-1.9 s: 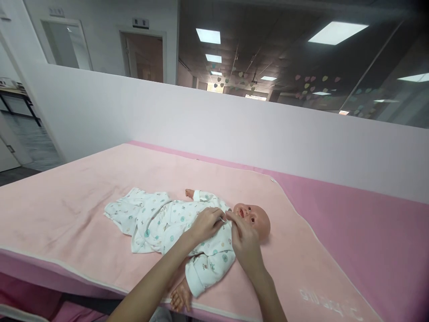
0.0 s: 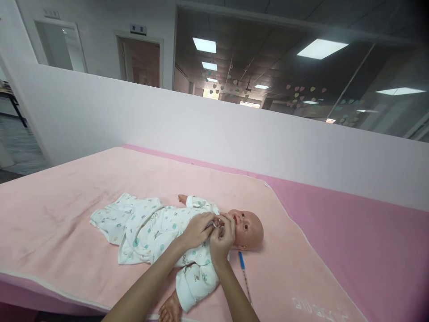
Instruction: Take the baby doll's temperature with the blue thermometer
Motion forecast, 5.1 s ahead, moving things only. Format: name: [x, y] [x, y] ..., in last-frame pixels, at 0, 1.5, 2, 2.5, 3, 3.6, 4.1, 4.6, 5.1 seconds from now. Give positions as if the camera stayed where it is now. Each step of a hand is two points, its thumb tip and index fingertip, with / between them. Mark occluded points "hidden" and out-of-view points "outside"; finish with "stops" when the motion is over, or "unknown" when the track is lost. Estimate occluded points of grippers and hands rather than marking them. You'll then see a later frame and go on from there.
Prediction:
left hand: [213, 226]/[215, 229] [201, 228]/[202, 227] [201, 231]/[201, 229] [201, 226]/[202, 226] [199, 224]/[201, 225] [198, 224]/[198, 226] [181, 232]/[184, 232] stops
right hand: [222, 228]/[216, 218] [206, 228]/[203, 229] [204, 228]/[202, 229] [204, 227]/[200, 227] [202, 228]/[196, 223] [202, 227]/[197, 224] [204, 229]/[198, 228] [212, 249]/[205, 247] [249, 282]/[245, 277]

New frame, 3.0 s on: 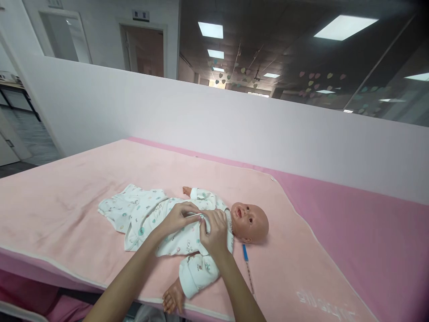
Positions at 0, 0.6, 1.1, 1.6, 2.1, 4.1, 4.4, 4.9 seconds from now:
blue-tipped thermometer: [249, 268] [249, 268] [249, 268] [249, 268] [250, 265] [261, 243] hidden hidden
left hand: [202, 216]/[204, 217] [201, 215]/[201, 218] [184, 223]/[187, 223] [184, 223]/[184, 222] [183, 222]/[186, 221] [206, 193]/[208, 199] [204, 195]/[207, 200] [213, 207]/[206, 218]
right hand: [205, 220]/[200, 215] [205, 218]/[200, 215] [207, 220]/[201, 220] [215, 240]/[208, 239] [252, 274]/[248, 269] [270, 265]/[269, 255] [220, 200]/[218, 211] [221, 207]/[216, 206]

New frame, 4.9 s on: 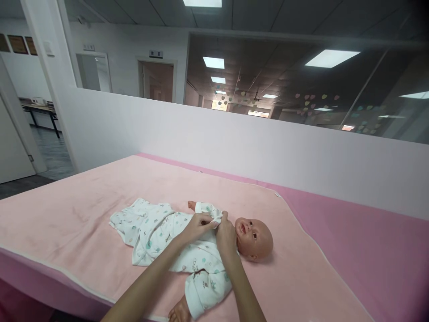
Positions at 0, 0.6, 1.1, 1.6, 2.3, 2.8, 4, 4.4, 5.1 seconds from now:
left hand: [218, 221]/[210, 233] [206, 216]/[206, 213] [210, 218]/[206, 214] [209, 216]/[205, 214] [208, 215]/[205, 212] [208, 215]/[205, 211] [213, 211]/[205, 222] [215, 218]/[214, 226] [215, 223]/[221, 225]
right hand: [225, 222]/[220, 221] [227, 233]/[218, 229] [257, 219]/[253, 214] [258, 222]/[252, 221] [263, 228]/[253, 225] [263, 228]/[253, 225] [212, 232]/[210, 239] [219, 223]/[214, 225] [248, 240]/[245, 240]

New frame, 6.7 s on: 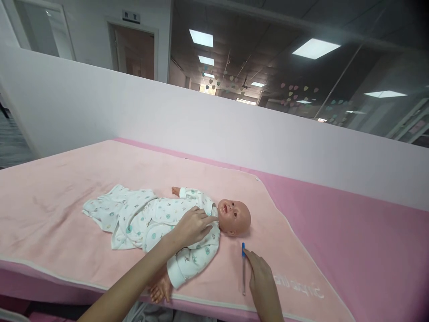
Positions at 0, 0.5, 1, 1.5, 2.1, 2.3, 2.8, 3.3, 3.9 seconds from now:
left hand: [211, 225]/[218, 220] [208, 217]/[213, 215] [207, 216]/[212, 216] [205, 214]/[210, 209] [204, 212]/[211, 210] [204, 212]/[210, 214] [188, 217]/[193, 214] [190, 220]/[195, 215] [190, 220]/[195, 218]
right hand: [255, 266]/[244, 250] [212, 215]/[204, 204] [212, 217]/[207, 209] [212, 214]/[209, 209] [210, 217]/[205, 212] [210, 217]/[206, 211] [199, 217]/[197, 212] [198, 218]/[195, 215] [198, 222]/[196, 222]

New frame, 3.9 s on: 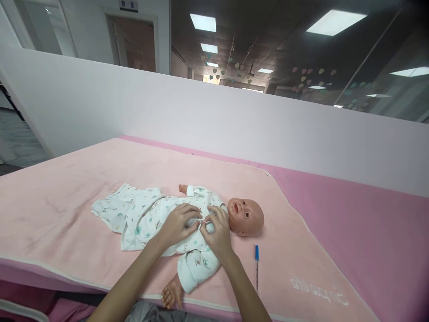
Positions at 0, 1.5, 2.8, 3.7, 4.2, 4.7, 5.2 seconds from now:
left hand: [199, 222]/[204, 219] [200, 218]/[206, 218] [182, 226]/[185, 219] [178, 223]/[185, 221] [176, 219]/[182, 218] [182, 221]/[185, 220] [165, 243]/[168, 224]
right hand: [207, 223]/[206, 224] [208, 218]/[206, 221] [198, 220]/[190, 218] [186, 220]/[185, 223] [188, 219]/[185, 219] [189, 219]/[185, 218] [202, 254]/[203, 240]

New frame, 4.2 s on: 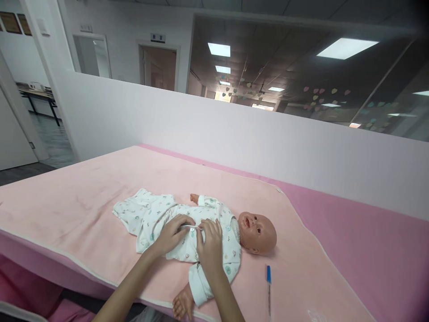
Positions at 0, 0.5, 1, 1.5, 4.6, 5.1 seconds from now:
blue-tipped thermometer: [269, 292] [269, 292] [269, 292] [269, 292] [296, 185] hidden
left hand: [189, 227]/[195, 227] [194, 229]/[197, 229] [177, 250]/[181, 231] [151, 261]/[158, 249] unknown
right hand: [200, 228]/[197, 228] [201, 229]/[197, 227] [213, 265]/[214, 251] outside [270, 170]/[251, 187] [244, 208]/[233, 223]

